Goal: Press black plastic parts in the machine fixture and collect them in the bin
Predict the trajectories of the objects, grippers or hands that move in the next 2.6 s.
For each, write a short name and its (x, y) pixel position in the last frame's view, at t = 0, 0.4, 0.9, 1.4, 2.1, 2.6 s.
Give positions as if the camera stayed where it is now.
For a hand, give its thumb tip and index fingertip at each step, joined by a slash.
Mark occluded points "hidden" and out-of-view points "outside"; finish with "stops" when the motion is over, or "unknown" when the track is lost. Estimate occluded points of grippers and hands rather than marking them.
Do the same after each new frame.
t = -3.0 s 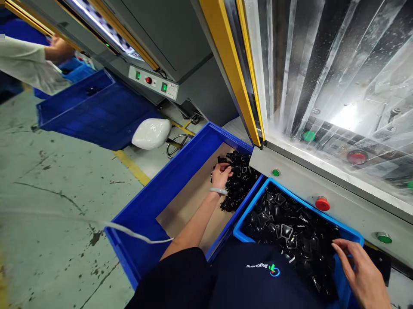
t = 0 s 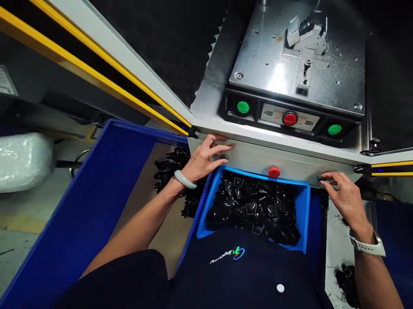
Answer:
black plastic part: hidden hidden hidden (205, 175) (218, 170) (241, 174)
left hand: (231, 162)/(232, 151) (225, 157)/(229, 148) (224, 155)/(228, 144) (206, 179)/(209, 174) (208, 168)/(214, 165) (234, 169)/(240, 168)
right hand: (323, 180)/(321, 178) (319, 183)/(315, 178) (328, 182)/(319, 174) (289, 195)/(279, 189) (288, 197)/(288, 194) (287, 196)/(283, 195)

